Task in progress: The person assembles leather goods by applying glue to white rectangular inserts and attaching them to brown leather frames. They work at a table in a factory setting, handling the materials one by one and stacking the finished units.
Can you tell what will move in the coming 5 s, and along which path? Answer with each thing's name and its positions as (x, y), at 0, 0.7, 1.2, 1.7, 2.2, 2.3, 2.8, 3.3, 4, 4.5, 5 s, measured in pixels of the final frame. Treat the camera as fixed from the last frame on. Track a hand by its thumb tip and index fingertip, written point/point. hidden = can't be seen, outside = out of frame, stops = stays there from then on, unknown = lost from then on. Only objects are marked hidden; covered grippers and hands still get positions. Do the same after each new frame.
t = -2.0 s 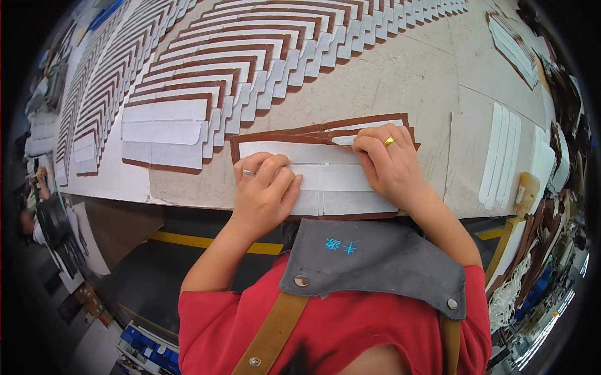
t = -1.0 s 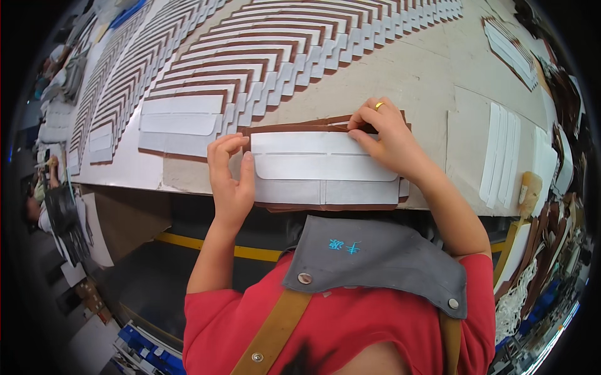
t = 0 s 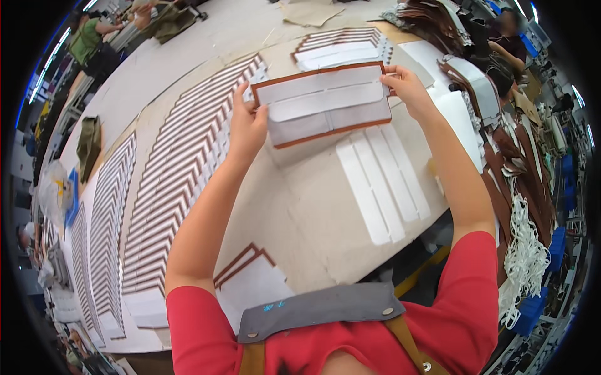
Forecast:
brown leather panel with white lining: (326, 104) (342, 72) (339, 71) (342, 63) stops
white slotted insert: (370, 190) (370, 190) (370, 190) (370, 188) (368, 180) (348, 191) (228, 268) (241, 294) stops
left hand: (264, 107)/(248, 85) (298, 71)/(294, 63) (298, 69)/(292, 65) (372, 245)/(368, 235) (362, 219)/(361, 211) (326, 221)/(319, 214) (194, 306)/(188, 306) (220, 326)/(211, 317) stops
right hand: (380, 76)/(379, 73) (374, 54)/(374, 52) (374, 57)/(371, 52) (397, 116)/(396, 109) (436, 180)/(436, 165) (411, 186)/(416, 169) (302, 242)/(312, 210) (289, 276)/(280, 269) (290, 274)/(278, 268) (289, 276)/(276, 267) (290, 271)/(278, 260)

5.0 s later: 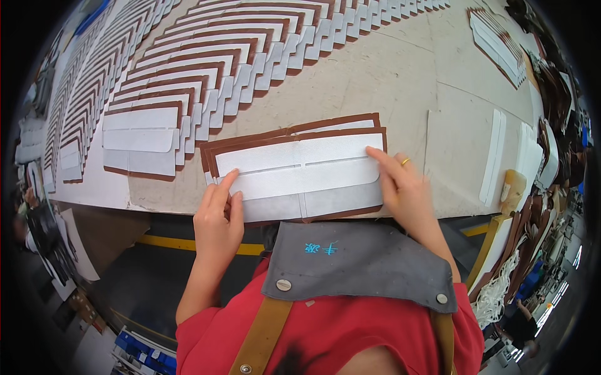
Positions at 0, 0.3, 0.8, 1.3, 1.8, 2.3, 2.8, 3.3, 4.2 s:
brown leather panel with white lining: (301, 178) (301, 178) (302, 177) (299, 181) (300, 178) (300, 178) (300, 178) (303, 178) (395, 120)
white slotted insert: (302, 165) (302, 163) (303, 165) (299, 167) (301, 165) (303, 164) (301, 163) (304, 164) (398, 107)
left hand: (237, 196)/(236, 172) (237, 195)/(235, 172) (248, 189)/(253, 173) (281, 192)/(289, 176) (283, 191)/(297, 171) (281, 188)/(301, 168) (256, 187)/(263, 172) (223, 171)/(206, 146) (312, 72)/(309, 32)
right hand: (382, 170)/(378, 150) (344, 145)/(344, 131) (324, 138)/(324, 133) (330, 146)/(326, 142) (328, 171)/(317, 158) (324, 188)/(315, 150) (346, 146)/(341, 127) (330, 138)/(331, 133) (457, 133)/(454, 129)

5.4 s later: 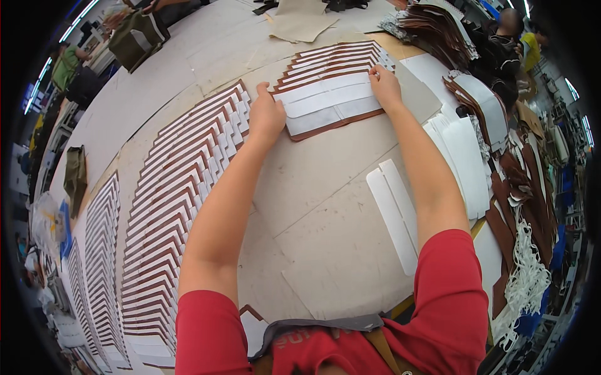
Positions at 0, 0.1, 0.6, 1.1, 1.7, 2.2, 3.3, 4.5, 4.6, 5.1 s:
white slotted insert: (394, 214) (394, 214) (394, 214) (394, 214) (394, 214) (401, 205) (229, 345) (234, 341) stops
left hand: (277, 102)/(264, 86) (279, 104)/(268, 88) (257, 149)/(251, 135) (239, 274)/(235, 258) (285, 330)/(287, 322) (270, 358)/(269, 349) (207, 353)/(209, 347) (222, 367)/(209, 356) stops
right hand: (371, 77)/(371, 74) (371, 77)/(370, 73) (433, 89)/(433, 85) (448, 158)/(455, 147) (386, 206)/(388, 194) (380, 170)/(379, 167) (269, 333)/(260, 325) (280, 322)/(267, 315) stops

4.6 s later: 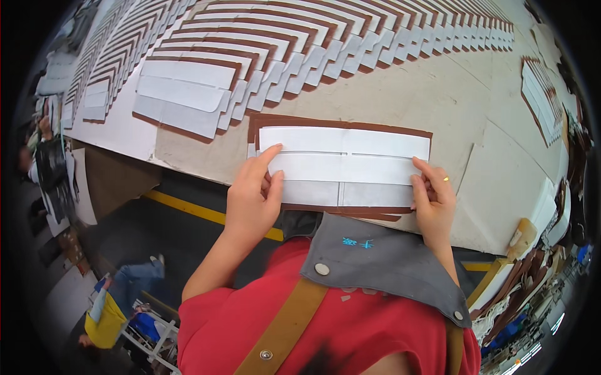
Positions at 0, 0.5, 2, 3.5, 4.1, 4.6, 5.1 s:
brown leather panel with white lining: (343, 167) (343, 167) (340, 167) (363, 164) (480, 165) (538, 116) (529, 103)
white slotted insert: (346, 154) (345, 154) (341, 154) (374, 153) (491, 161) (545, 113) (535, 99)
left hand: (279, 176)/(278, 148) (272, 175)/(274, 145) (281, 164)/(286, 139) (276, 116)/(267, 80) (445, 119)/(455, 92) (510, 74)/(516, 72) (510, 66)/(511, 63)
right hand: (414, 179)/(414, 161) (411, 179)/(411, 160) (364, 134)/(364, 131) (435, 158)/(440, 150) (502, 189)/(508, 175) (547, 147)/(553, 139) (540, 132)/(542, 123)

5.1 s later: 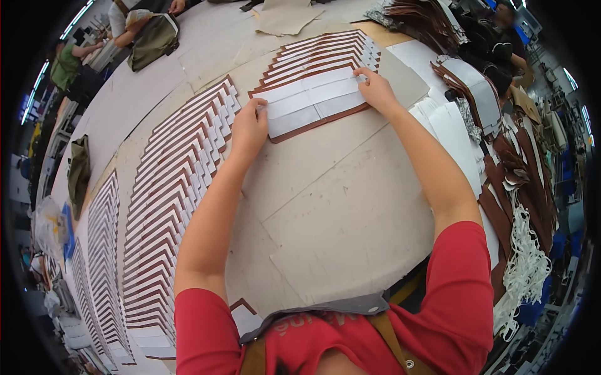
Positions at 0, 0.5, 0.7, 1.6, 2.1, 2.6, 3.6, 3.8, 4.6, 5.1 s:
stack of lined brown leather panels: hidden hidden (477, 93) (477, 93) (472, 88) (494, 66) (339, 314) (232, 312) (235, 316) (236, 309)
left hand: (264, 112)/(264, 105) (270, 114)/(267, 103) (323, 133)/(318, 121) (325, 140)/(326, 128) (326, 138)/(328, 128) (322, 139)/(323, 130) (140, 341)/(161, 319) (159, 352)/(181, 333) (194, 337)/(172, 323) (255, 312)/(250, 289)
right hand: (363, 86)/(356, 76) (359, 91)/(352, 82) (358, 90)/(350, 77) (454, 88)/(459, 75) (461, 84)/(465, 79) (504, 76)/(505, 75) (356, 353)/(342, 340) outside/(222, 374) (269, 343)/(256, 329) (441, 153)/(444, 143)

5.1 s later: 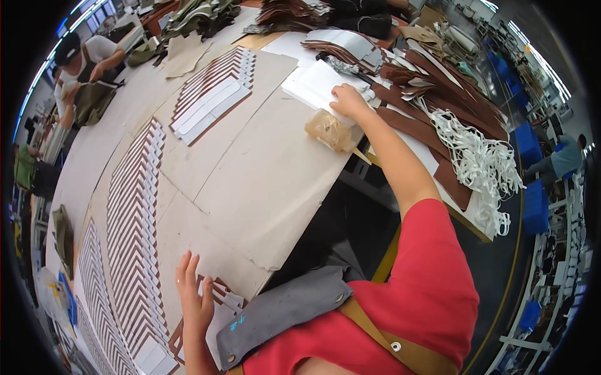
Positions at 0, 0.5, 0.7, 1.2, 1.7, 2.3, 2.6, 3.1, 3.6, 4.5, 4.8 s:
bunch of white slotted inserts: (324, 86) (320, 85) (325, 84) (332, 85) (395, 14) (266, 132) (230, 195) (222, 226) (219, 255) (215, 246) (217, 244)
white slotted insert: hidden hidden hidden hidden hidden hidden hidden hidden (227, 231) (244, 199) (244, 199)
left hand: (207, 279)/(196, 257) (240, 227)/(244, 210) (253, 186)/(257, 170) (315, 98)/(319, 98) (323, 96)/(317, 100) (252, 132)/(275, 132) (225, 195)/(229, 189) (231, 223)/(230, 210) (207, 240)/(213, 230) (211, 238)/(209, 225) (220, 240)/(219, 230)
right hand: (332, 104)/(333, 96) (326, 97)/(327, 96) (324, 95)/(323, 96) (327, 94)/(328, 95) (401, 21)/(392, 21) (266, 165)/(267, 154) (266, 193)/(265, 187) (244, 212)/(249, 215) (237, 211)/(250, 214) (260, 193)/(270, 192) (242, 216)/(249, 221)

